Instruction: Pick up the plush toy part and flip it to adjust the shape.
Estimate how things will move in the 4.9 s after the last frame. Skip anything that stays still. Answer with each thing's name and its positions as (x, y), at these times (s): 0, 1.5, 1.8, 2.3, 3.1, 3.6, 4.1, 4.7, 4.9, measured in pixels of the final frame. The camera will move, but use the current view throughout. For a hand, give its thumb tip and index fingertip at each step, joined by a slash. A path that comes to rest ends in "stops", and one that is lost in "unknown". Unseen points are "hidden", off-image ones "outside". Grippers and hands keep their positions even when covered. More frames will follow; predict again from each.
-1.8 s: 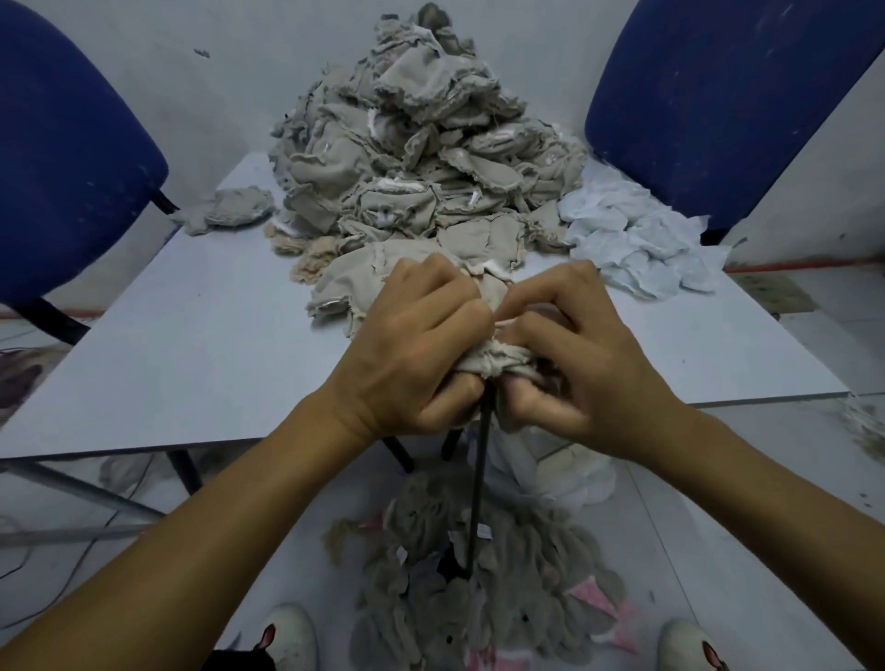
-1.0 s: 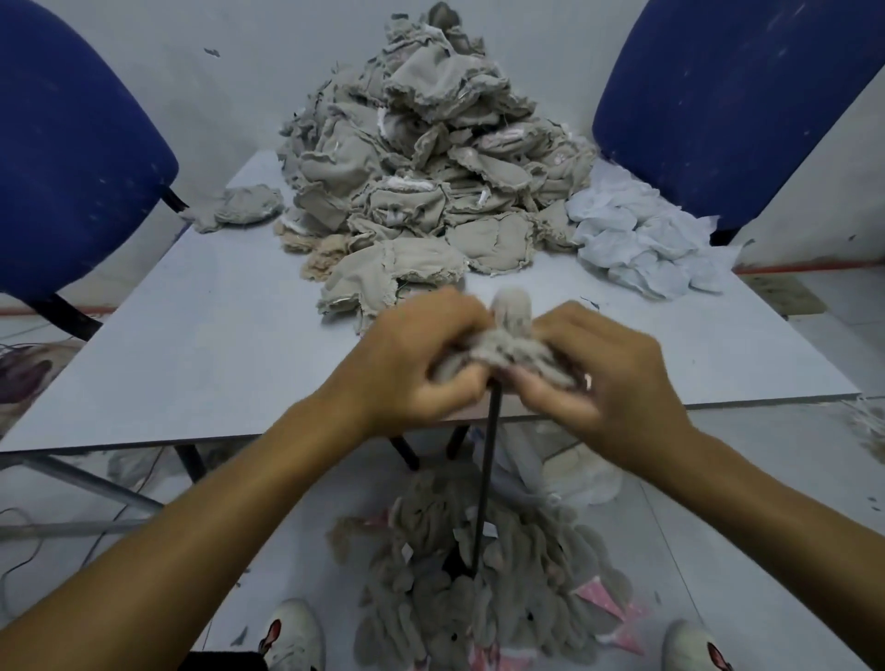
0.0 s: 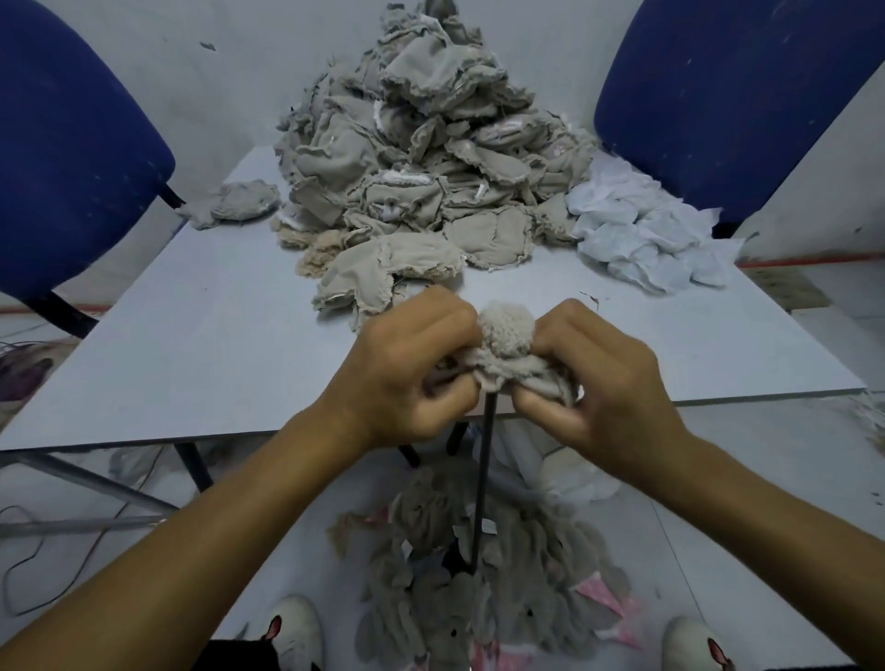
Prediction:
grey plush toy skin with pink hat: (506, 354) (530, 306) (516, 307) (498, 434) (522, 308) (526, 306) (524, 316) (539, 315) (523, 300)
left hand: (469, 355)/(461, 354) (519, 298)/(509, 308) (489, 312)/(480, 308) (465, 465)/(467, 466) (505, 318)/(493, 320) (535, 342)/(519, 329) (512, 307)/(506, 314) (550, 350)/(539, 312) (509, 302)/(507, 297)
right hand: (515, 367)/(534, 360) (531, 311)/(553, 331) (522, 320)/(528, 328) (512, 478)/(502, 459) (528, 363)/(535, 353) (546, 320)/(546, 320) (513, 337)/(534, 340) (543, 301)/(554, 317) (531, 303)/(542, 326)

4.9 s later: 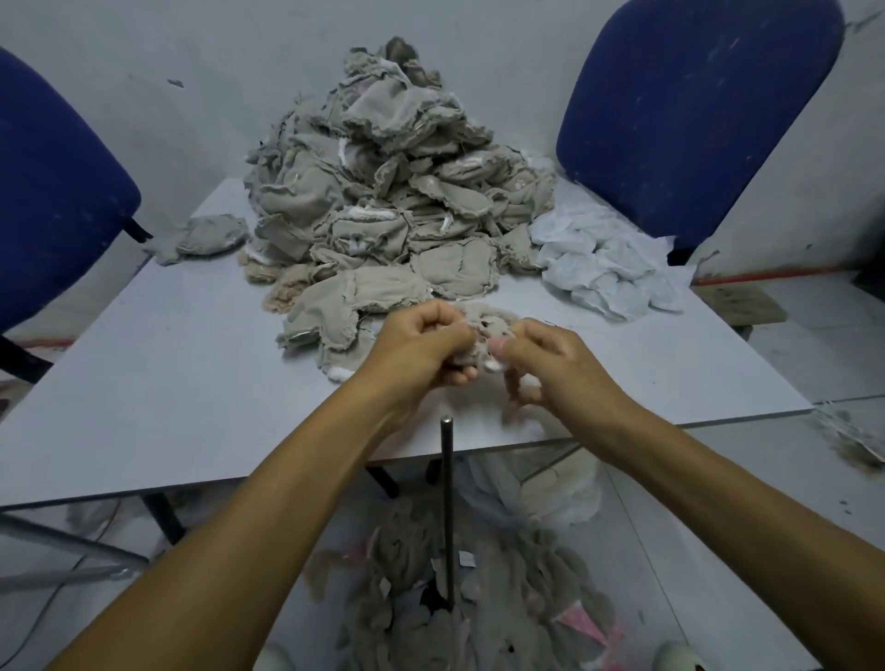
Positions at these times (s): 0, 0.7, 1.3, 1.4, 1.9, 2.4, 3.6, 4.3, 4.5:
grey plush toy skin with pink hat: (483, 336) (474, 346) (478, 349) (470, 348) (469, 347) (462, 342) (449, 342) (455, 361) (449, 354)
left hand: (471, 338)/(467, 334) (466, 338)/(463, 349) (473, 363)/(464, 355) (463, 358)/(457, 356) (458, 361)/(451, 362) (463, 361)/(450, 362) (430, 369)/(437, 368) (441, 350)/(434, 335) (454, 343)/(447, 323)
right hand: (490, 340)/(502, 362) (473, 349)/(494, 364) (478, 359)/(494, 374) (475, 360)/(489, 372) (462, 359)/(488, 378) (466, 366)/(475, 379) (506, 314)/(509, 309) (494, 362)/(524, 276) (484, 333)/(512, 262)

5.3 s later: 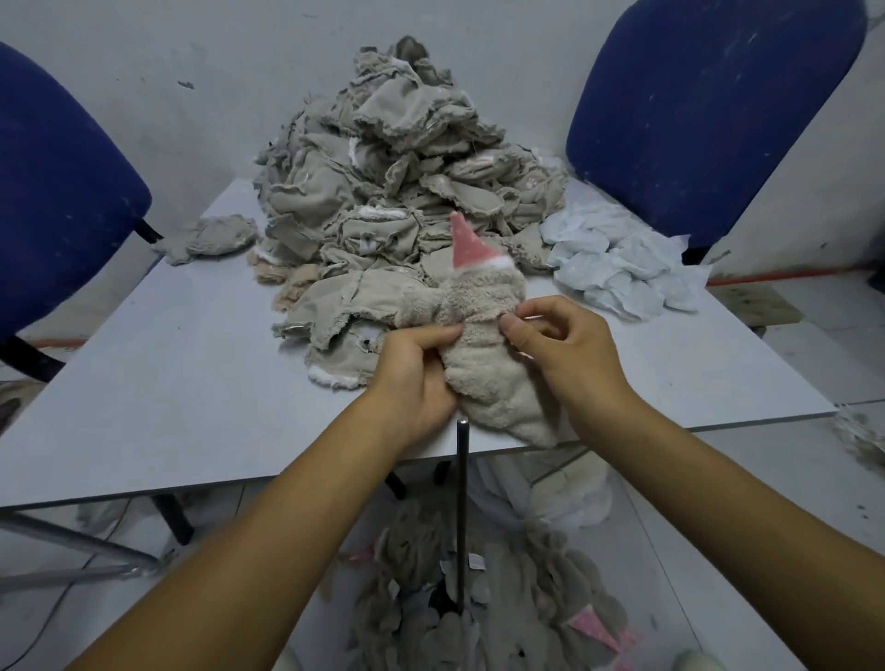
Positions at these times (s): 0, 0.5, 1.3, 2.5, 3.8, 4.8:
grey plush toy skin with pink hat: (487, 343) (493, 338) (466, 373) (463, 446) (453, 449) (484, 435)
left hand: (467, 333)/(490, 310) (454, 315)/(427, 249) (441, 403)/(422, 419) (448, 442)/(448, 423) (448, 384)/(475, 350) (451, 458)/(479, 451)
right hand: (496, 319)/(511, 315) (514, 319)/(526, 289) (476, 412)/(476, 421) (481, 430)/(480, 398) (477, 420)/(492, 393) (458, 434)/(473, 376)

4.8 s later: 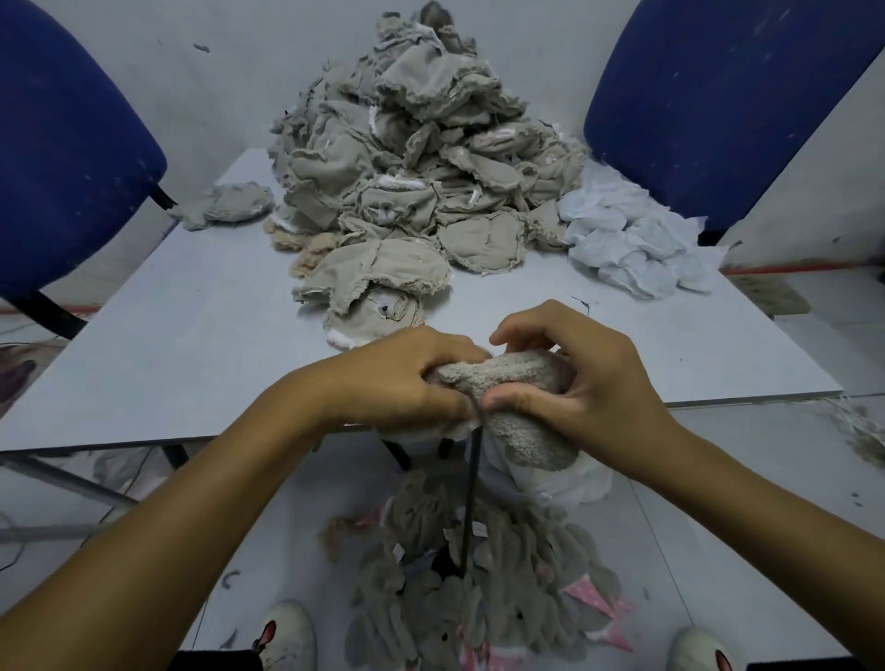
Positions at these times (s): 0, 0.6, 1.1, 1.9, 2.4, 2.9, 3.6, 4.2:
grey plush toy skin with pink hat: (505, 392) (471, 420) (469, 418) (488, 380) (470, 421) (477, 394) (472, 430) (463, 401)
left hand: (471, 413)/(500, 405) (479, 452)/(478, 418) (482, 450)/(484, 408) (469, 428)/(471, 390) (465, 462)/(509, 388) (464, 389)/(489, 341) (473, 456)/(487, 425) (461, 423)/(456, 398)
right hand: (480, 389)/(495, 336) (470, 436)/(478, 393) (489, 425)/(482, 407) (501, 374)/(521, 350) (460, 419)/(465, 401) (511, 413)/(531, 332) (474, 448)/(492, 425) (495, 389)/(506, 384)

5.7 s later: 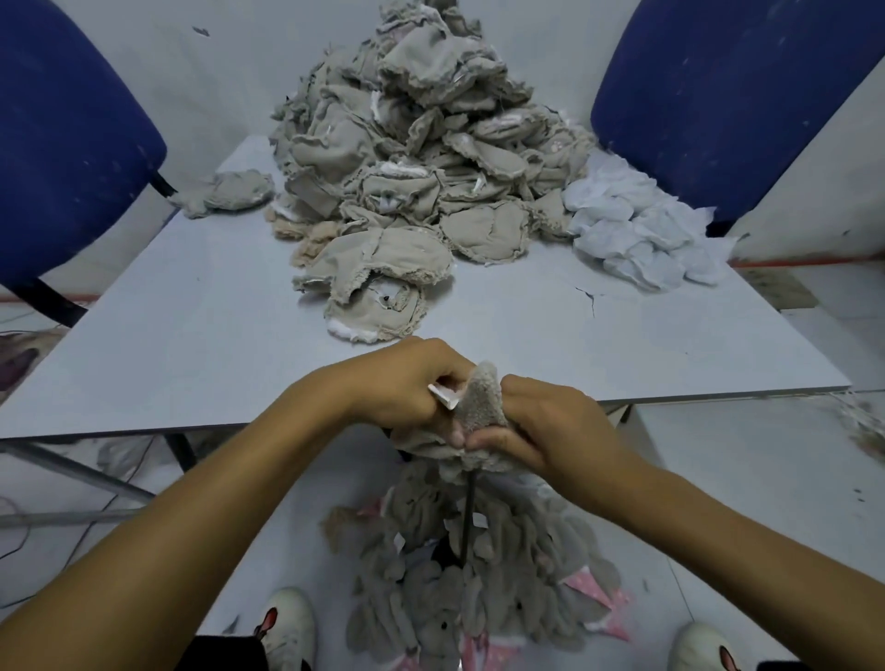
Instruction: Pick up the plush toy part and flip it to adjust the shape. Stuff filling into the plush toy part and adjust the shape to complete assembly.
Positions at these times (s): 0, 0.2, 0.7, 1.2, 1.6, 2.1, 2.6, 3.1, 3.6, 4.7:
grey plush toy skin with pink hat: (467, 418) (475, 375) (518, 328) (542, 338) (538, 334) (519, 364) stops
small white filling pouch: hidden hidden (637, 249) (637, 249) (653, 236) (580, 267) (588, 273) (573, 289) (585, 289) (571, 283)
left hand: (453, 440)/(454, 416) (464, 362)/(456, 344) (484, 294)/(520, 265) (541, 328)/(537, 306) (518, 303)/(526, 302) (523, 315)/(541, 308) (523, 305)/(532, 287) (525, 304)/(540, 297) (512, 306)/(523, 297) (519, 304)/(533, 292)
right hand: (461, 440)/(477, 430) (489, 384)/(502, 378) (534, 309)/(543, 256) (643, 287)/(656, 246) (640, 251)/(636, 259) (533, 276)/(561, 259) (553, 306)/(558, 294) (540, 318)/(534, 309) (537, 321)/(537, 302) (542, 320)/(547, 289)

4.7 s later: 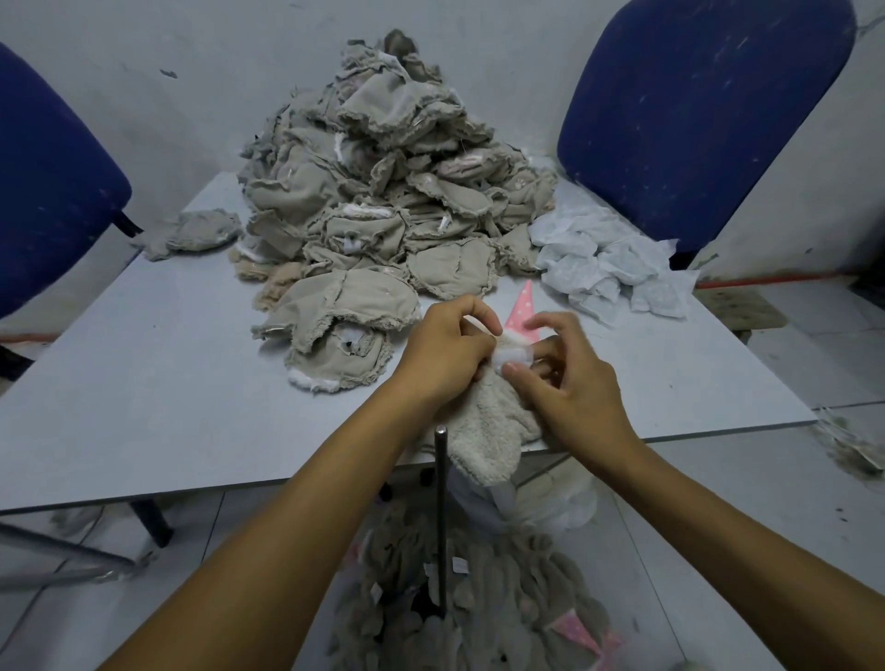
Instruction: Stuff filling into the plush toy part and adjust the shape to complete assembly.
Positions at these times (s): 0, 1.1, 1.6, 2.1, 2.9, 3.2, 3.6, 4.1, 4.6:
grey plush toy skin with pink hat: (487, 407) (477, 399) (480, 401) (468, 398) (479, 391) (471, 389) (464, 386) (474, 341) (476, 332)
left hand: (485, 346)/(496, 336) (478, 339)/(494, 333) (481, 339)/(497, 334) (473, 338)/(484, 334) (458, 363)/(476, 270) (467, 359)/(493, 317) (444, 365)/(468, 309) (453, 349)/(474, 248) (487, 292)/(473, 279)
right hand: (507, 365)/(511, 333) (486, 380)/(480, 376) (493, 365)/(478, 362) (481, 384)/(473, 365) (482, 371)/(472, 306) (477, 356)/(466, 314) (481, 356)/(468, 311) (495, 324)/(508, 234) (520, 302)/(512, 260)

